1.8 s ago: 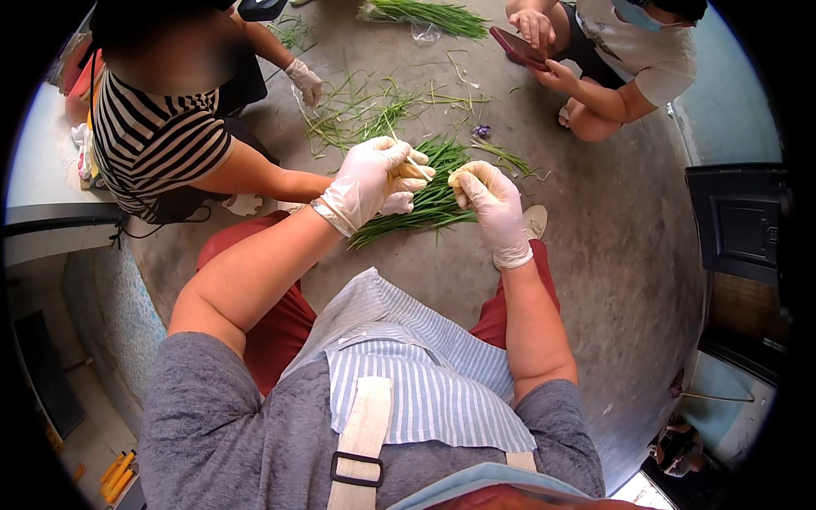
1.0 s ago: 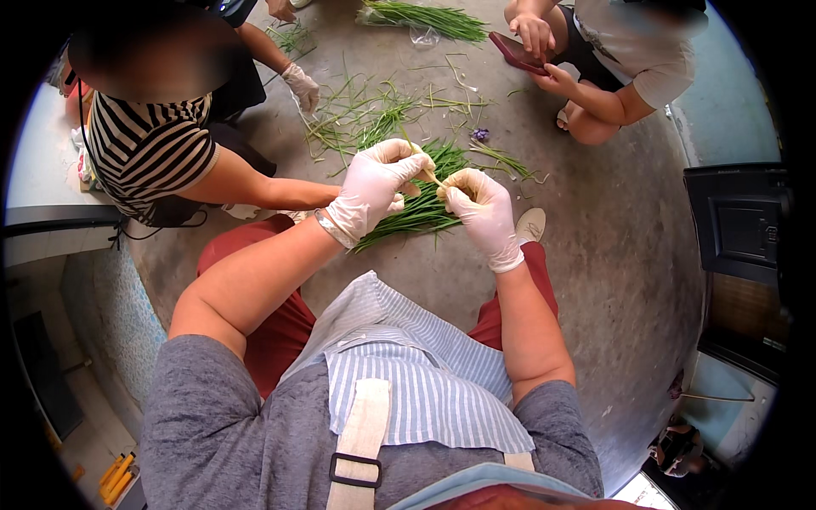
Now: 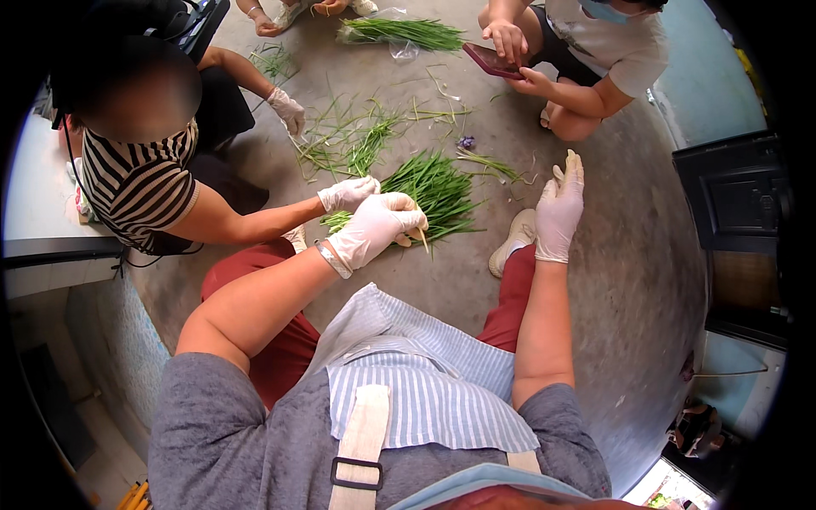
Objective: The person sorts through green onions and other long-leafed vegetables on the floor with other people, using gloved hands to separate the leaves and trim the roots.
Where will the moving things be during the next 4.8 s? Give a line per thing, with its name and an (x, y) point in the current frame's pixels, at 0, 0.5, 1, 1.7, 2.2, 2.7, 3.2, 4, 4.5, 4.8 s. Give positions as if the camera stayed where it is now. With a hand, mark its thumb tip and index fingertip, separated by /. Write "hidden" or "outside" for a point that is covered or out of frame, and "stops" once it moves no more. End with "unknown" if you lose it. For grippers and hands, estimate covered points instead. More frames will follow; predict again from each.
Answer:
left hand: (417, 219)/(415, 227) (377, 275)/(377, 274) (347, 234)/(345, 236) (359, 229)/(361, 209) (362, 245)/(366, 219) (370, 251)/(359, 217) (367, 256)/(364, 226) (423, 269)/(412, 251) (422, 274)/(417, 258) (424, 278)/(419, 259)
right hand: (552, 176)/(559, 155) (500, 175)/(511, 159) (480, 191)/(492, 176) (470, 213)/(482, 192) (463, 208)/(474, 187) (445, 211)/(451, 190) (442, 205)/(449, 187) (422, 223)/(422, 206) (416, 232)/(414, 214) (419, 230)/(417, 213)

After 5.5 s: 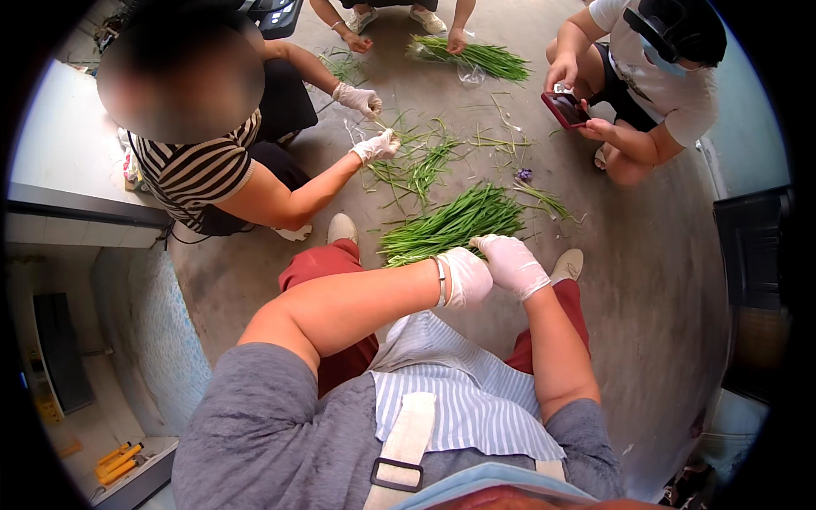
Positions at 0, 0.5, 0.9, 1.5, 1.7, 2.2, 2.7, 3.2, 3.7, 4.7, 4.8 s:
left hand: (473, 302)/(467, 290) (472, 310)/(464, 292) (468, 310)/(458, 295) (468, 314)/(457, 297) (468, 313)/(458, 296) (468, 313)/(458, 298) (468, 315)/(459, 298) (434, 226)/(422, 225) (421, 195)/(415, 190) (415, 168)/(406, 173) (415, 167)/(406, 173)
right hand: (483, 256)/(476, 243) (483, 257)/(479, 251) (477, 258)/(473, 252) (474, 259)/(471, 253) (475, 259)/(472, 253) (475, 261)/(472, 256) (475, 262)/(475, 252) (488, 279)/(488, 249) (489, 304)/(488, 273) stops

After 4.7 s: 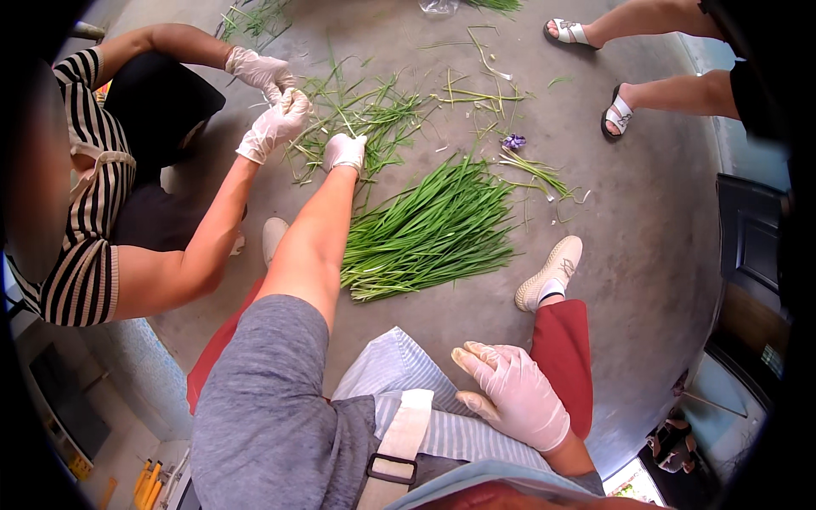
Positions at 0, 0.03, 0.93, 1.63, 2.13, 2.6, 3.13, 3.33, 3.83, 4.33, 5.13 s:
thin green onion stalk: (347, 125) (346, 122) (551, 286) (536, 315) (533, 286) (514, 315) (515, 328) (570, 274) (474, 327) (398, 286) (450, 299)
left hand: (362, 138)/(351, 145) (362, 137)/(351, 144) (512, 312)/(506, 314) (486, 342)/(481, 344) (508, 334)/(504, 340) (503, 321)/(498, 324) (521, 342)/(510, 353) (506, 358)/(499, 366) (479, 331)/(493, 325) (385, 261)/(406, 236) (461, 313)/(458, 315)
right hand: (464, 397)/(463, 354) (465, 396)/(463, 353) (630, 256)/(616, 236) (617, 255)/(609, 250) (616, 242)/(594, 237) (531, 309)/(512, 308) (531, 304)/(498, 295) (554, 269)/(522, 294) (463, 346)/(457, 365) (442, 351)/(438, 361) (471, 316)/(466, 310)

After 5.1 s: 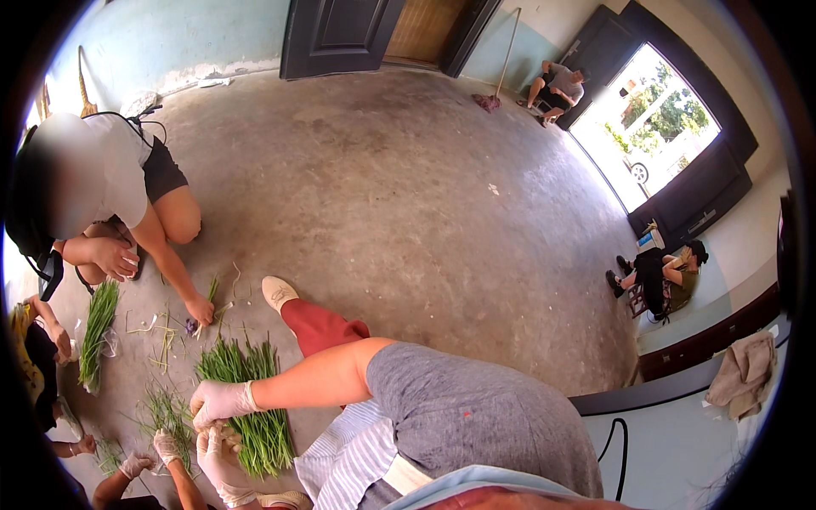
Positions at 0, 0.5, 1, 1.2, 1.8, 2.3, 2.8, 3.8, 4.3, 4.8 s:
thin green onion stalk: (199, 432) (206, 418) (204, 419) (203, 420) (201, 421) (197, 414) (198, 407) (192, 426) (203, 428) (212, 423)
left hand: (208, 428)/(215, 428) (215, 430)/(226, 431) (196, 440)/(204, 437) (209, 433)/(216, 431) (208, 437)/(217, 435) (210, 438)/(218, 438) (211, 439)/(218, 439) (201, 442)/(206, 438) (209, 439)/(217, 436) (224, 447)/(229, 444)
right hand: (199, 426)/(203, 426) (184, 398)/(189, 395) (185, 425)/(198, 430) (199, 429)/(201, 428) (181, 395)/(188, 401) (178, 381)/(185, 389) (178, 354)/(184, 361) (183, 396)/(197, 408) (192, 412)/(196, 411) (182, 337)/(181, 341)

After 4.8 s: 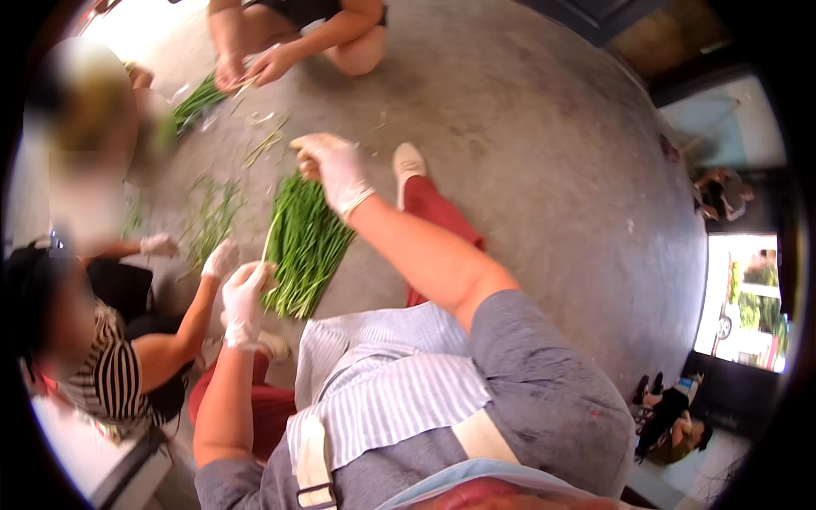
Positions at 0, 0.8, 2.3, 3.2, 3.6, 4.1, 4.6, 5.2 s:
thin green onion stalk: (269, 237) (297, 294) hidden hidden hidden hidden hidden hidden
left hand: (263, 266)/(269, 266) (299, 294)/(304, 296) (283, 302)/(283, 304) (295, 295)/(294, 298) (264, 292)/(264, 294) (233, 256)/(239, 252) (201, 254)/(204, 255) (229, 247)/(228, 245)
right hand: (303, 141)/(298, 145) (293, 155)/(282, 165) (290, 167)/(280, 177) (283, 179)/(275, 191) (273, 182)/(266, 196) (274, 189)/(265, 205) (322, 187)/(311, 202) (321, 190)/(310, 204)

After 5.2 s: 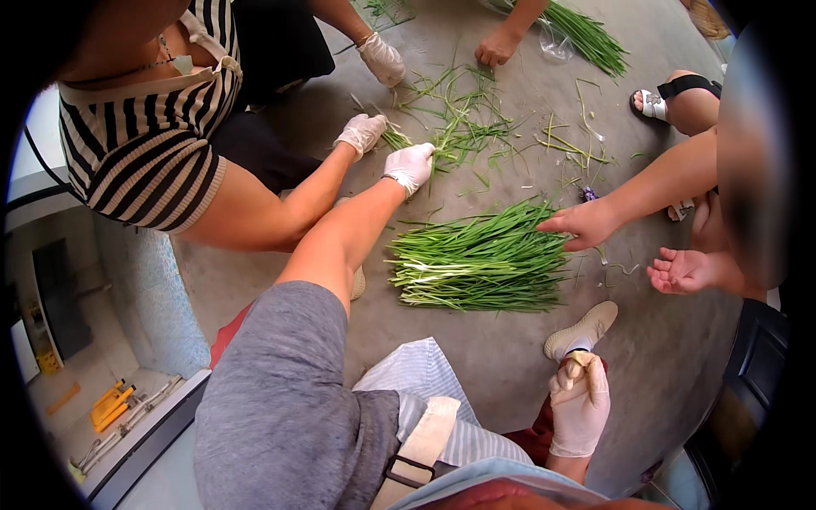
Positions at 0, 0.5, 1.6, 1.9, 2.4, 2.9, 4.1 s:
thin green onion stalk: hidden hidden hidden hidden (560, 243) (548, 338) hidden
left hand: (430, 158)/(431, 152) (407, 154)/(407, 157) (438, 141)/(434, 138) (446, 148)/(443, 144) (546, 254)/(544, 259) (518, 364)/(512, 367) (515, 373)/(508, 378)
right hand: (600, 361)/(582, 354) (599, 360)/(580, 353) (601, 378)/(581, 375) (596, 382)/(575, 379) (582, 314)/(567, 304) (594, 311)/(585, 306) (638, 310)/(640, 279)

